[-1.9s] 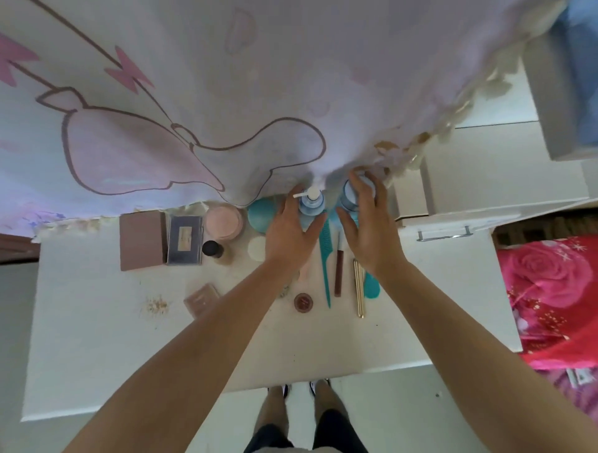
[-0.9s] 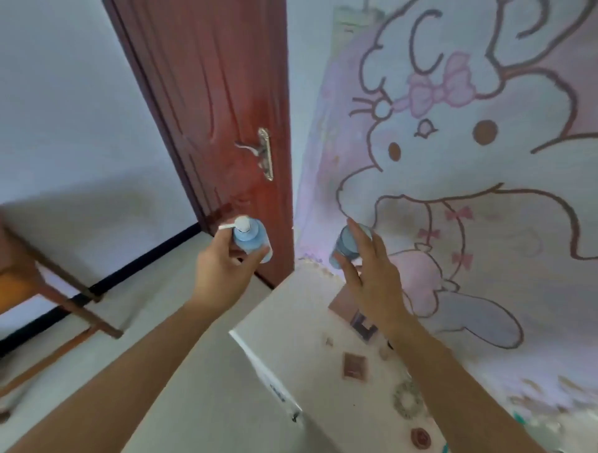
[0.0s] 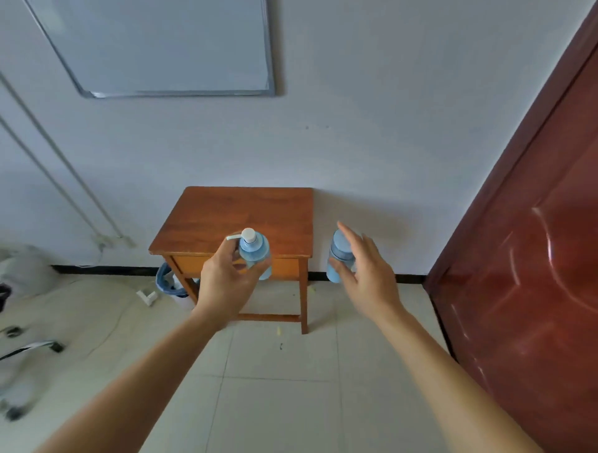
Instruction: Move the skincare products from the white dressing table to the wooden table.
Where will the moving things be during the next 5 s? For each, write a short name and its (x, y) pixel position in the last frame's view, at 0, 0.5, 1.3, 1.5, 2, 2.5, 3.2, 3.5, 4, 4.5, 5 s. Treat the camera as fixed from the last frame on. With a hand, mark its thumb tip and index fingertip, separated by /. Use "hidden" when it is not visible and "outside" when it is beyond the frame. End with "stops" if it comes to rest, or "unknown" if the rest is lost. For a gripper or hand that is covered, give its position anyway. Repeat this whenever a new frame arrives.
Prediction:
blue pump bottle: (254, 251) (200, 185) (223, 166) (228, 171) (237, 175) stops
blue bottle with flat cap: (340, 254) (272, 180) (267, 170) (259, 172) (255, 174) stops
left hand: (270, 261)/(251, 241) (212, 191)/(198, 178) (228, 166)/(221, 160) (232, 169)/(226, 165) (239, 174)/(234, 167) (228, 136)/(221, 131) (303, 122)/(312, 113) (383, 188)/(407, 174) unknown
right hand: (333, 259)/(340, 224) (265, 182)/(268, 156) (256, 168)/(270, 155) (249, 169)/(259, 160) (247, 171)/(256, 162) (258, 140)/(272, 132) (327, 168)/(360, 156) (403, 299)/(465, 310) unknown

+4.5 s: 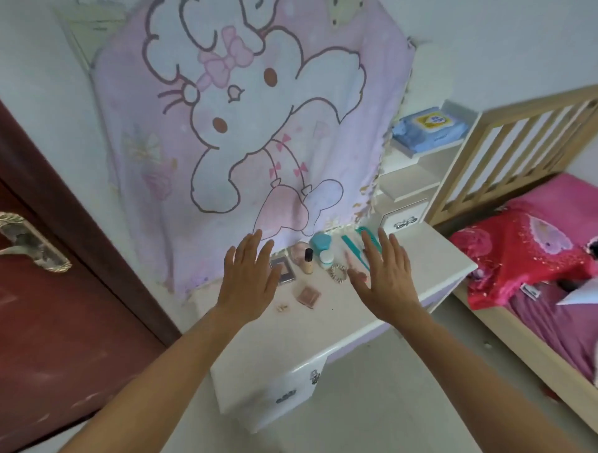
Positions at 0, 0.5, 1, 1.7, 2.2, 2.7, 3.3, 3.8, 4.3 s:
foundation bottle with black cap: (307, 261) (307, 261) (307, 261) (242, 273) hidden hidden hidden hidden hidden
small white cream jar: (326, 259) (326, 259) (326, 259) (291, 255) outside hidden hidden hidden hidden
left hand: (277, 264)/(269, 247) (306, 253)/(297, 239) (318, 257)/(306, 252) (248, 273)/(249, 267) unknown
right hand: (352, 268)/(367, 233) (351, 245)/(357, 218) (326, 266)/(322, 254) (290, 266)/(284, 247) outside unknown

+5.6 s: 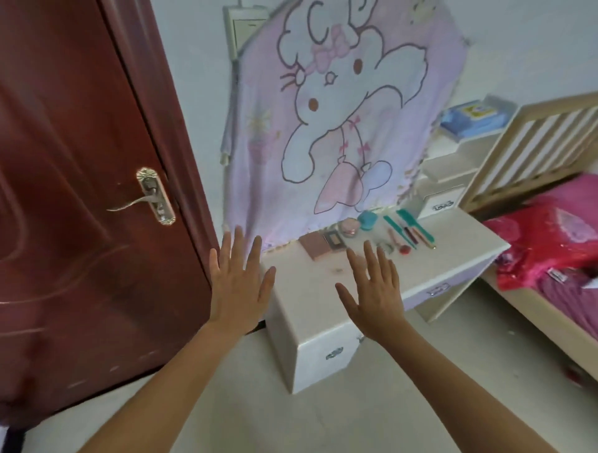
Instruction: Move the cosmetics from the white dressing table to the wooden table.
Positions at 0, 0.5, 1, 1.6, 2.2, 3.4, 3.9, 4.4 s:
pinkish-brown makeup palette: (315, 245) (315, 245) (315, 245) (297, 256) (270, 249) hidden hidden hidden
dark rectangular makeup compact: (335, 240) (335, 240) (335, 240) (331, 245) (307, 237) hidden hidden hidden
left hand: (269, 268)/(256, 241) (322, 239)/(316, 223) (320, 251)/(318, 234) (315, 259)/(300, 258) (284, 258)/(266, 245) unknown
right hand: (341, 283)/(353, 251) (381, 247)/(388, 226) (345, 242)/(338, 233) (333, 253)/(333, 249) (313, 246)/(308, 239) unknown

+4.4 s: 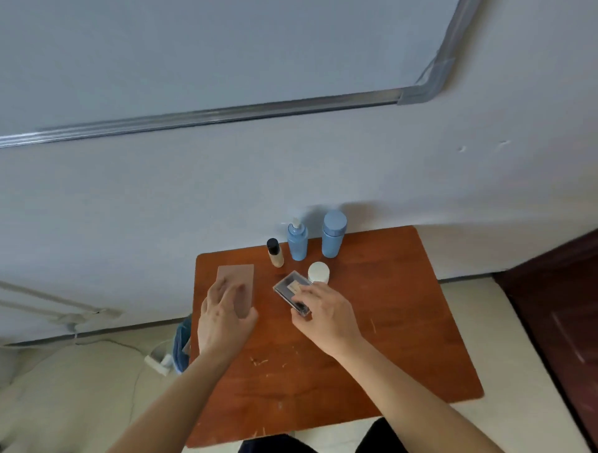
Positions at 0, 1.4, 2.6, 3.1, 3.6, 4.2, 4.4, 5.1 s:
left hand: (255, 307)/(241, 283) outside unknown
right hand: (295, 310)/(296, 300) outside unknown

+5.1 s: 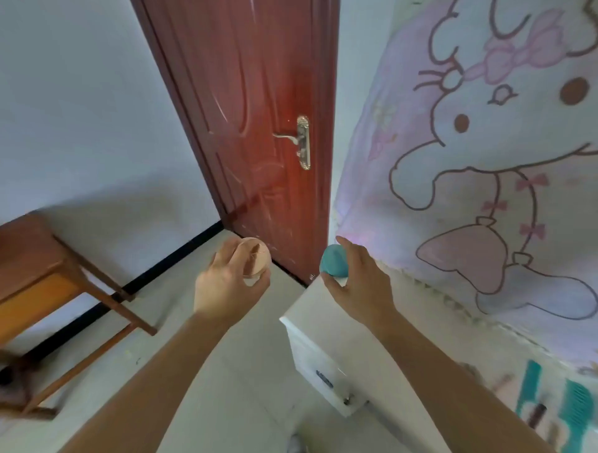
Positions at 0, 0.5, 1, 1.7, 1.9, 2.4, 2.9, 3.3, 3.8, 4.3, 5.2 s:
round pink powder jar: (253, 258) outside outside outside outside outside outside stops
teal cream jar: (335, 262) (11, 283) outside outside outside outside stops
left hand: (266, 273)/(258, 247) outside outside outside outside outside outside outside outside outside/(2, 125) (317, 301)/(349, 279)
right hand: (323, 274)/(338, 239) outside outside outside outside outside outside outside outside (29, 214)/(43, 197) (361, 436)/(411, 441)

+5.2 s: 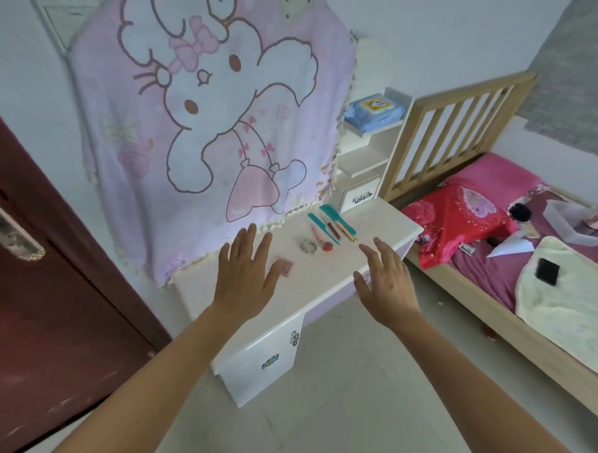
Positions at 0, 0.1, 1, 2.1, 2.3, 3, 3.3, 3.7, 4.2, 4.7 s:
small square blush compact: (284, 267) (284, 267) (284, 267) (267, 238) (247, 255) hidden hidden hidden hidden hidden
small round red makeup pot: (327, 247) (327, 247) (327, 247) (309, 224) (281, 233) outside hidden hidden hidden hidden
left hand: (277, 259)/(265, 237) (290, 247)/(279, 227) (301, 259)/(287, 246) (277, 242)/(265, 229) (262, 256)/(243, 245) unknown
right hand: (358, 273)/(365, 246) (371, 260)/(379, 236) (334, 243)/(329, 230) (309, 226)/(306, 218) (286, 237)/(279, 228) unknown

